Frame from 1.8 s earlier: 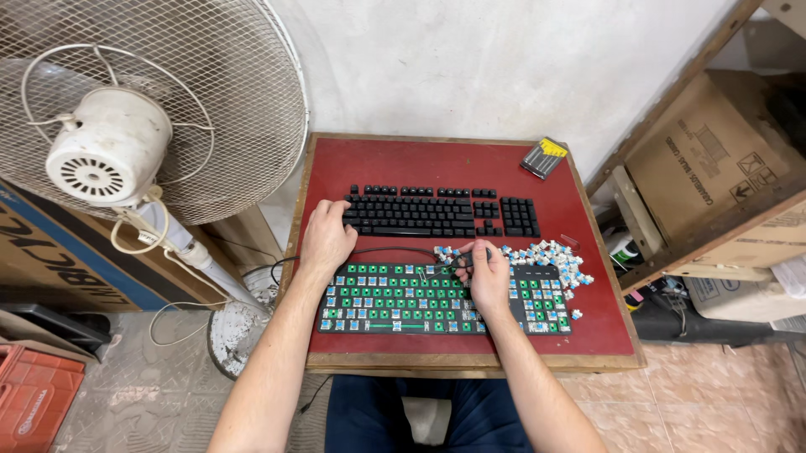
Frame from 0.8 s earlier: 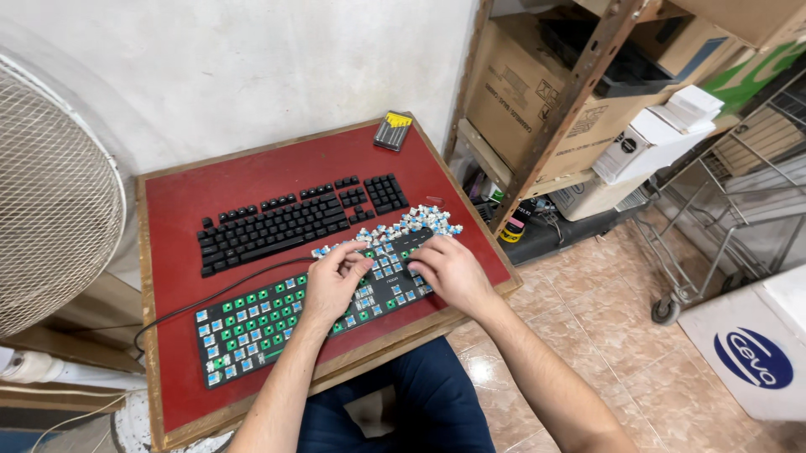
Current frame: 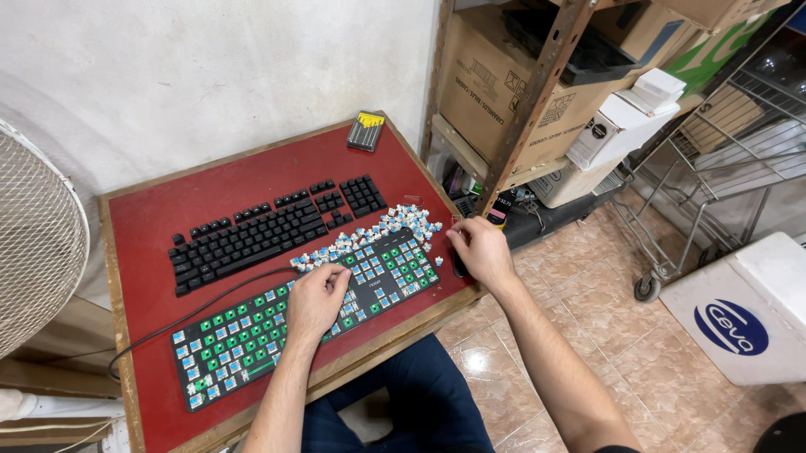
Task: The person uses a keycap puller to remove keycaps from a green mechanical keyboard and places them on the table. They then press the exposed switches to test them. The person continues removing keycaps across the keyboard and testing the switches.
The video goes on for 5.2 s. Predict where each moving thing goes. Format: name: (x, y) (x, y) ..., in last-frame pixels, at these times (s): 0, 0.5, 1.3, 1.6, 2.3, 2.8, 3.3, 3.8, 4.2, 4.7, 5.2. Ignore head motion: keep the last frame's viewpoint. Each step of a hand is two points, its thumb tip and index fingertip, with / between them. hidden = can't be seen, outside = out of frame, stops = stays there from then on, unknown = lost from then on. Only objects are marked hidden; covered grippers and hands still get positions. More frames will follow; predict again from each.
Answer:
small metal switch puller: (412, 196) (417, 201) (424, 230) (418, 237) (411, 233) (417, 237) (415, 237) (420, 242) (420, 220) (441, 234) (407, 243)
left hand: (346, 274)/(347, 276) (345, 275)/(347, 277) (351, 267)/(349, 267) (404, 273)/(396, 250) stops
right hand: (450, 235)/(453, 231) (425, 204)/(421, 206) (426, 239)/(420, 226) (418, 247)/(414, 233) (420, 249)/(421, 240) (424, 252)/(423, 242) (422, 247)/(419, 235) (423, 252)/(420, 240) (421, 229)/(419, 218) (445, 246)/(445, 233) (410, 253)/(408, 240)

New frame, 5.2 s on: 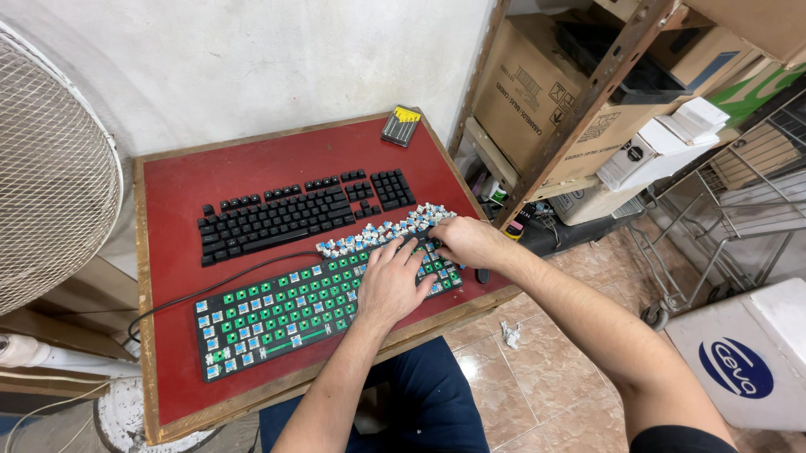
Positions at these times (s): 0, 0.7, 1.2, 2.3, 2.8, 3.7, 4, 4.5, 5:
small metal switch puller: (433, 242) (433, 244) (453, 231) (433, 250) (435, 251) (457, 241) (430, 252) (429, 257) (471, 242)
right hand: (436, 252)/(435, 239) (439, 255)/(442, 246) (453, 244)/(459, 234) (441, 261)/(443, 251) (444, 262)/(445, 253) (459, 256)/(463, 243) (436, 264)/(438, 251) (435, 265)/(437, 257) (472, 257)/(474, 243)

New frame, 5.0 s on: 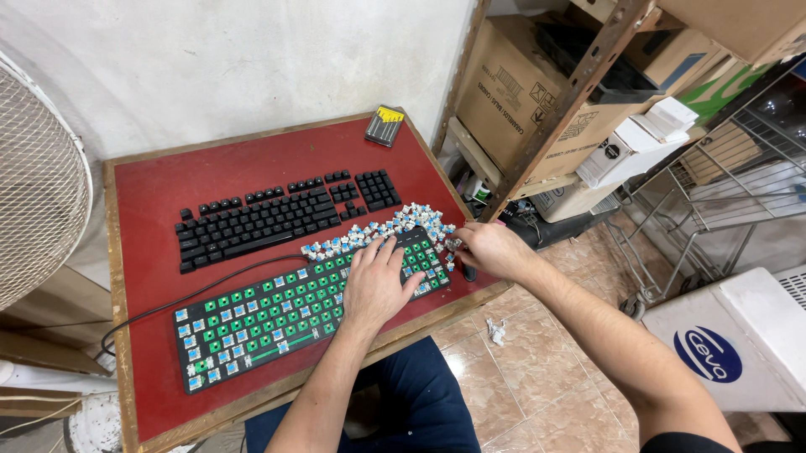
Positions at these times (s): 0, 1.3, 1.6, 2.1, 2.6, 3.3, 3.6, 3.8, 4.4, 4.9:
small metal switch puller: (457, 240) (441, 258) (460, 244) (444, 247) (425, 281) (445, 251) (458, 237) (453, 238) (412, 266) (414, 268)
blue and white key switch: hidden hidden hidden hidden hidden (439, 255) (454, 245) hidden hidden hidden
left hand: (420, 274)/(401, 249) (414, 271)/(401, 249) (413, 270)/(401, 250) (404, 266)/(400, 253) (402, 269)/(399, 254) stops
right hand: (458, 255)/(460, 242) (445, 270)/(452, 261) (462, 258)/(465, 247) (444, 258)/(439, 245) (429, 294)/(423, 278) (446, 260)/(445, 253) (460, 245)/(458, 229) (455, 247)/(451, 230) (417, 277)/(418, 263) (417, 278)/(418, 267)

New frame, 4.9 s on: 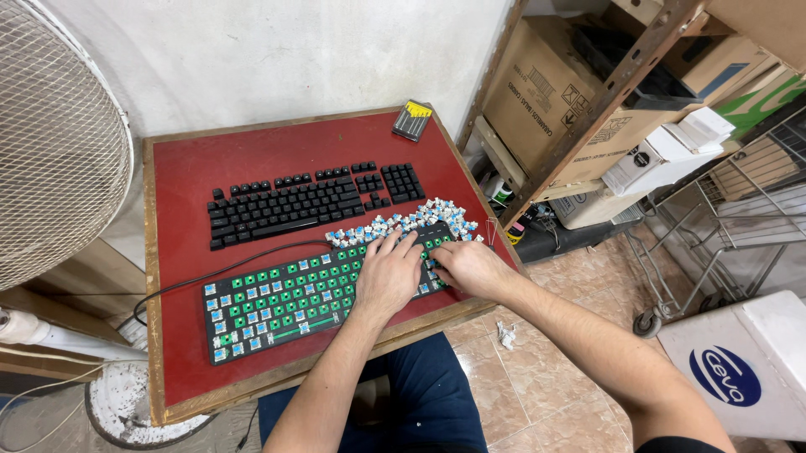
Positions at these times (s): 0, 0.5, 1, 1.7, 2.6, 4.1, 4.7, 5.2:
small metal switch puller: (435, 262) (480, 234) (456, 252) (434, 270) (479, 235) (469, 240) (449, 253) (414, 277)
left hand: (419, 259)/(421, 247) (420, 260)/(420, 248) (419, 260)/(420, 247) (419, 260)/(420, 247) (419, 261)/(420, 249) (398, 263)/(401, 249) stops
right hand: (438, 272)/(439, 262) (481, 243)/(480, 227) (456, 263)/(455, 249) (439, 282)/(442, 270) (483, 249)/(486, 237) (469, 253)/(468, 240) (447, 262)/(443, 249) (417, 290)/(415, 271)

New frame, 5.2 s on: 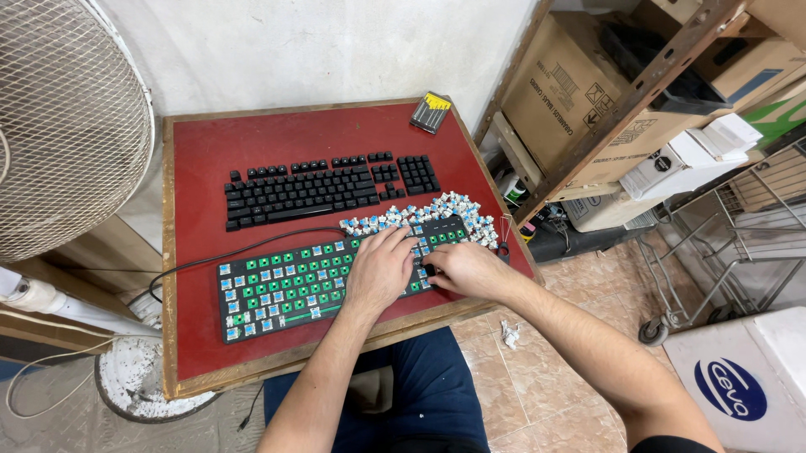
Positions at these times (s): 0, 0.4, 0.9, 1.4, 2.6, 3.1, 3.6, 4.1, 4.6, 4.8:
small metal switch puller: (428, 269) (429, 272) (484, 234) (466, 245) (474, 246) (458, 235) (428, 237) stops
right hand: (431, 282)/(429, 264) (431, 283)/(431, 269) (485, 244)/(483, 228) (462, 255)/(460, 241) (473, 258)/(472, 244) (457, 245)/(455, 227) (427, 250)/(426, 233) stops

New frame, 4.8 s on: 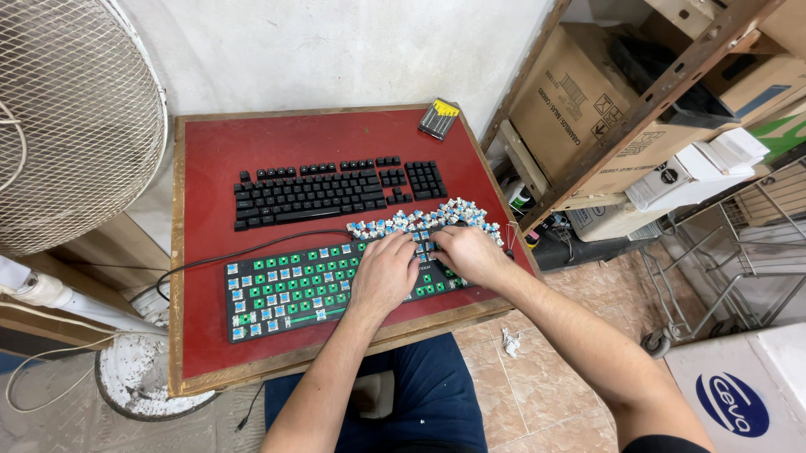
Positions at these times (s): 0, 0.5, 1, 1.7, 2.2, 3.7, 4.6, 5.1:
small metal switch puller: (435, 244) (493, 227) (463, 244) (436, 254) (472, 235) (424, 254) (496, 231) (441, 248)
right hand: (434, 255)/(435, 242) (492, 234)/(491, 219) (459, 256)/(458, 237) (436, 265)/(437, 251) (472, 243)/(470, 229) (426, 269)/(427, 252) (495, 240)/(496, 224) (440, 261)/(440, 242)

